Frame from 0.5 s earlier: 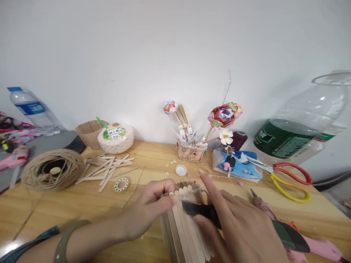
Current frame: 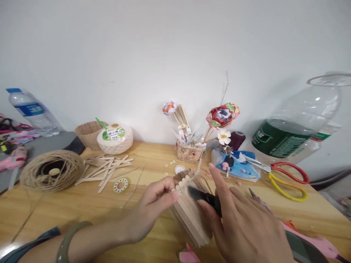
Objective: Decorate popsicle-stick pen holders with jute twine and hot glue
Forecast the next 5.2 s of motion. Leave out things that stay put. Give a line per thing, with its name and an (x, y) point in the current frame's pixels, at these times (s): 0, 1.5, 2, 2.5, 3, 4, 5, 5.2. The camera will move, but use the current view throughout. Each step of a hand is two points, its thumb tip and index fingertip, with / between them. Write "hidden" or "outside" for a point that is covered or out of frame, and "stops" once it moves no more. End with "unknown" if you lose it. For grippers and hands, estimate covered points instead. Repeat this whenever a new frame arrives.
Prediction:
popsicle-stick pen holder with twine rim: (192, 210) (182, 177) (182, 174) (182, 174) (182, 177) (175, 214) (188, 189) (186, 178)
dark green utility knife: (252, 223) (230, 225) stops
long piece of jute twine: (202, 175) (215, 248) (195, 215) (194, 213) hidden hidden (223, 233) (219, 237)
left hand: (180, 189)/(166, 201) (178, 202)/(177, 191) (180, 196)/(178, 193) (182, 193)/(179, 195) (171, 187)/(177, 187) (183, 198)/(186, 192) (178, 200)/(184, 162) (184, 196)/(177, 157)

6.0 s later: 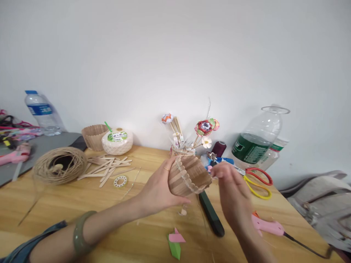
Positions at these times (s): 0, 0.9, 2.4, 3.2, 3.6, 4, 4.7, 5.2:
popsicle-stick pen holder with twine rim: (188, 176) (181, 179) (185, 209) (188, 207) (190, 207) (191, 232) stops
left hand: (190, 202)/(182, 159) (168, 189)/(179, 169) (184, 208)/(188, 211) (187, 205)/(200, 210) (190, 199)/(201, 202) (194, 201)/(196, 191) (193, 190)/(182, 195) (195, 193)/(181, 195)
right hand: (223, 169)/(219, 183) (219, 205)/(219, 180) (193, 215)/(193, 193) (199, 223)/(187, 214) (196, 216)/(198, 198) (202, 203)/(200, 208) (198, 207)/(196, 215) (199, 208)/(200, 222)

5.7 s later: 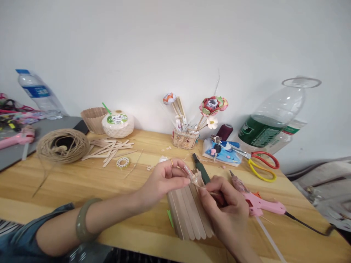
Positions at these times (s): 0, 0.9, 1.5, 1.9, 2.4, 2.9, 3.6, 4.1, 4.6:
popsicle-stick pen holder with twine rim: (190, 207) (177, 223) (179, 219) (177, 173) (178, 193) (179, 180) (180, 195) (169, 222) (174, 202)
long piece of jute twine: hidden hidden hidden (212, 217) (203, 220) (214, 230) (224, 243) (233, 238) (223, 237)
left hand: (196, 179)/(189, 176) (199, 189)/(181, 177) (192, 192)/(182, 180) (184, 184)/(186, 189) (181, 178)/(178, 177) (180, 186)/(178, 189) (180, 181)/(175, 181) (182, 198)/(180, 188) (185, 185)/(186, 181)
right hand: (203, 185)/(205, 199) (205, 197)/(186, 189) (216, 208)/(197, 193) (206, 182)/(201, 191) (226, 179)/(223, 170) (211, 198)/(199, 186) (205, 191)/(202, 188) (208, 194)/(198, 195) (208, 191)/(206, 197)

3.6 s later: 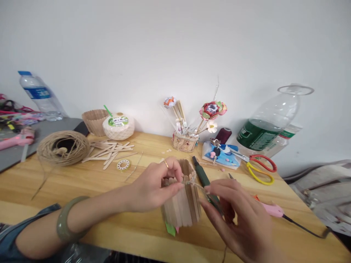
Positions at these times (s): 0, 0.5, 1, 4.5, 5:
popsicle-stick pen holder with twine rim: (182, 197) (172, 224) (175, 205) (158, 140) (160, 141)
scissors with red and yellow handles: (253, 164) (253, 164) (253, 164) (188, 158) (181, 148)
long piece of jute twine: (225, 245) (234, 239) (223, 239) (196, 188) (190, 176)
left hand: (181, 184)/(177, 184) (184, 200)/(182, 191) (186, 188)/(188, 184) (167, 143)/(166, 143) (165, 137)/(169, 134)
right hand: (206, 194)/(203, 191) (208, 197)/(199, 198) (209, 194)/(207, 200) (180, 174)/(180, 179) (175, 159)/(179, 169)

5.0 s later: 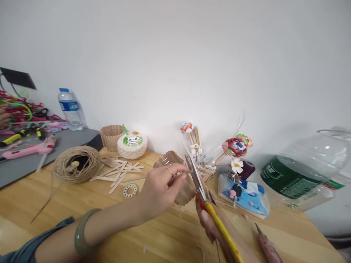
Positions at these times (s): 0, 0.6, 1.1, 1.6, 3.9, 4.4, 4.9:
popsicle-stick pen holder with twine rim: (177, 179) (178, 192) (172, 192) (163, 168) (173, 182) (190, 225) (195, 218)
scissors with red and yellow handles: (206, 203) (204, 211) (197, 212) (195, 203) (167, 184) stops
long piece of jute twine: (216, 245) (219, 260) outside hidden hidden hidden (315, 246)
left hand: (182, 175)/(188, 172) (181, 176)/(184, 178) (178, 174)/(180, 176) (168, 156)/(170, 158) (177, 165)/(176, 164) (194, 204)/(194, 193) (200, 227)/(199, 225)
right hand: (193, 208)/(194, 216) (186, 202)/(201, 227) (182, 200)/(195, 222) (186, 201)/(193, 206) unknown

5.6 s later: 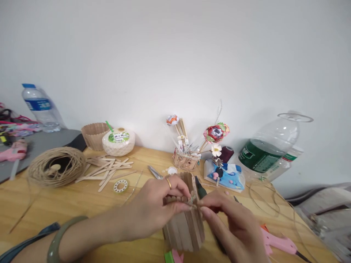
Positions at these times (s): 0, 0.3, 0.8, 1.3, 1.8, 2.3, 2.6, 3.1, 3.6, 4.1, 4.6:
popsicle-stick pen holder with twine rim: (184, 218) (175, 234) (181, 230) (176, 186) (183, 227) (182, 233) (181, 229) (187, 219) (185, 207) (181, 174) (183, 170)
scissors with red and yellow handles: (157, 175) (157, 175) (157, 175) (157, 175) (157, 175) (157, 175) (157, 175) (157, 175) (157, 175) (157, 175) (173, 203)
left hand: (187, 205)/(188, 202) (193, 217)/(185, 203) (193, 216)/(184, 206) (183, 200)/(183, 209) (187, 200)/(185, 200) (192, 209)/(192, 198) (188, 200)/(190, 202) (186, 198)/(187, 201) (181, 184)/(182, 184) (173, 168)/(169, 157) (171, 169)/(172, 155)
right hand: (201, 205)/(198, 214) (207, 215)/(190, 213) (203, 217)/(195, 213) (195, 202)/(198, 220) (193, 197)/(195, 209) (201, 199)/(194, 204) (228, 184)/(224, 188) (233, 211)/(224, 209) (216, 214)/(218, 226) (196, 208)/(193, 210) (182, 199)/(179, 191)

